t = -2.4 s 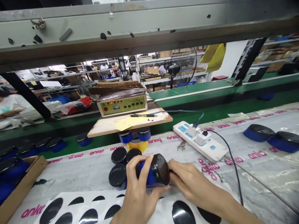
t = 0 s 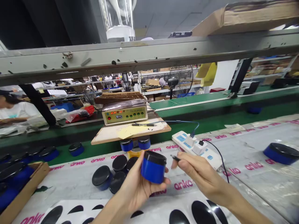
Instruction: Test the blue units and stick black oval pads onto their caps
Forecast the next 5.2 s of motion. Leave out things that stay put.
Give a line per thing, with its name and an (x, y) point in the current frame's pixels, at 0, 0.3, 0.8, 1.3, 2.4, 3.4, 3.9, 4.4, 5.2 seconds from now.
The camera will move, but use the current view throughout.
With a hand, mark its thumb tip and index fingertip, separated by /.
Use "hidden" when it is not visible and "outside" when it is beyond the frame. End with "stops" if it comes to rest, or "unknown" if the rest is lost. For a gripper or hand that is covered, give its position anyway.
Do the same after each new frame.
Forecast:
blue unit with black cap: (154, 167) (154, 163) (156, 169) (157, 170) (149, 162) (153, 166) (155, 161) (156, 167) (154, 161)
black test cable with plug: (223, 162) (221, 163) (220, 164) (221, 166) (220, 168) (220, 165) (221, 165) (221, 163) (249, 180)
left hand: (146, 152)/(165, 163) (145, 151)/(160, 157) (148, 155)/(160, 157) (155, 164)/(151, 152) (148, 156)/(142, 147) (158, 167)/(147, 150) (156, 174)/(163, 160) (156, 179)/(160, 162) (160, 165)/(157, 147)
right hand: (180, 163)/(175, 171) (175, 171)/(180, 183) (172, 175)/(177, 186) (163, 171)/(176, 178) (168, 177)/(172, 182) (170, 171)/(178, 184) (167, 172)/(164, 176) (166, 175)/(167, 181) (274, 144)/(291, 148)

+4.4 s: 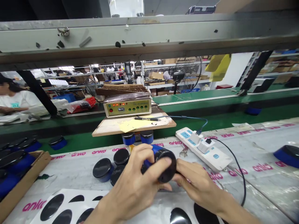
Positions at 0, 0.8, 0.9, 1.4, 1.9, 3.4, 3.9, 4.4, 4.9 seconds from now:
blue unit with black cap: (160, 163) (157, 156) (155, 154) stops
blue unit with black cap: (288, 156) outside (293, 147) (170, 154) (169, 164) (164, 152) (163, 156) (174, 174) (162, 180)
black test cable with plug: (238, 166) (255, 180) (252, 185) (244, 157) (239, 165) (243, 168) (239, 165) (229, 149) (216, 154)
left hand: (161, 176)/(168, 160) (163, 160)/(161, 142) (171, 162)/(166, 143) (159, 141)/(173, 146) (168, 156)/(170, 149) (162, 162)/(185, 164) (160, 165)/(175, 147) (179, 193)/(184, 162) (104, 177)/(104, 157)
right hand: (172, 173)/(172, 179) (291, 146)/outside (278, 139)/(298, 145) (195, 142)/(193, 155) (179, 163)/(191, 165) (175, 160)/(171, 165) (171, 166)/(170, 169) (195, 145)/(199, 154) (134, 159)/(140, 158)

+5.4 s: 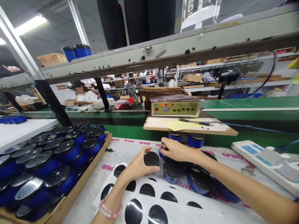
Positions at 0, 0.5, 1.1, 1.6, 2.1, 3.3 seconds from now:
blue unit with black cap: (151, 161) (153, 153) (130, 151) (142, 146) stops
blue unit with black cap: (164, 152) (159, 156) (152, 161) (169, 155) (168, 157) (148, 160)
blue unit with black cap: (185, 166) (185, 166) (185, 166) (184, 161) hidden (178, 156)
blue unit with black cap: (172, 172) (172, 172) (173, 174) (177, 177) stops
left hand: (158, 168)/(152, 148) (156, 160)/(150, 140) (138, 153)/(134, 138) (166, 159)/(166, 148) (172, 168)/(163, 141) (147, 169)/(150, 154)
right hand: (162, 150)/(165, 150) (151, 149)/(157, 147) (172, 181)/(174, 177) (187, 166)/(184, 162) (169, 158)/(174, 158) unknown

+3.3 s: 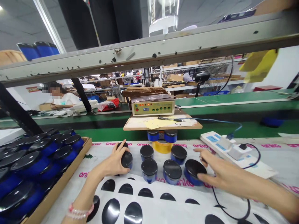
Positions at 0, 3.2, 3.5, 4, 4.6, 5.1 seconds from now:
black oval pad: hidden (143, 159) (126, 159) stops
left hand: (126, 170)/(130, 155) (129, 165)/(122, 154) (130, 171)/(125, 155) stops

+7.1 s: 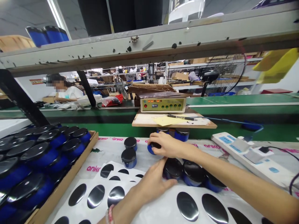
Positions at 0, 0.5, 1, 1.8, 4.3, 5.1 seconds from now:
blue unit with black cap: hidden (192, 154) (200, 152) stops
blue unit with black cap: (173, 169) (170, 164) (176, 161) (187, 154) stops
blue unit with black cap: (193, 173) (193, 173) (193, 173) (191, 177) (165, 166) (167, 169)
black oval pad: (215, 208) (215, 208) (215, 208) (215, 208) hidden (167, 167)
left hand: (177, 182)/(172, 155) (173, 173)/(166, 151) (172, 171)/(174, 155) (171, 170)/(169, 149) (169, 175)/(162, 151) (171, 177)/(165, 151)
right hand: (155, 147)/(149, 146) (185, 153)/(183, 146) (201, 154)/(191, 145) (192, 175)/(186, 174) unknown

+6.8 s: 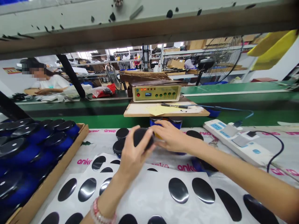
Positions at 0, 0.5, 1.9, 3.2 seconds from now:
blue unit with black cap: (194, 136) (194, 136) (202, 140) (202, 138)
blue unit with black cap: (155, 144) (161, 151) stops
left hand: (151, 146)/(152, 132) (145, 140)/(142, 130) (160, 157)/(163, 142) (163, 161)/(157, 137)
right hand: (155, 144)/(150, 131) (165, 164)/(159, 151) (202, 147)/(188, 137) (187, 204)/(172, 198)

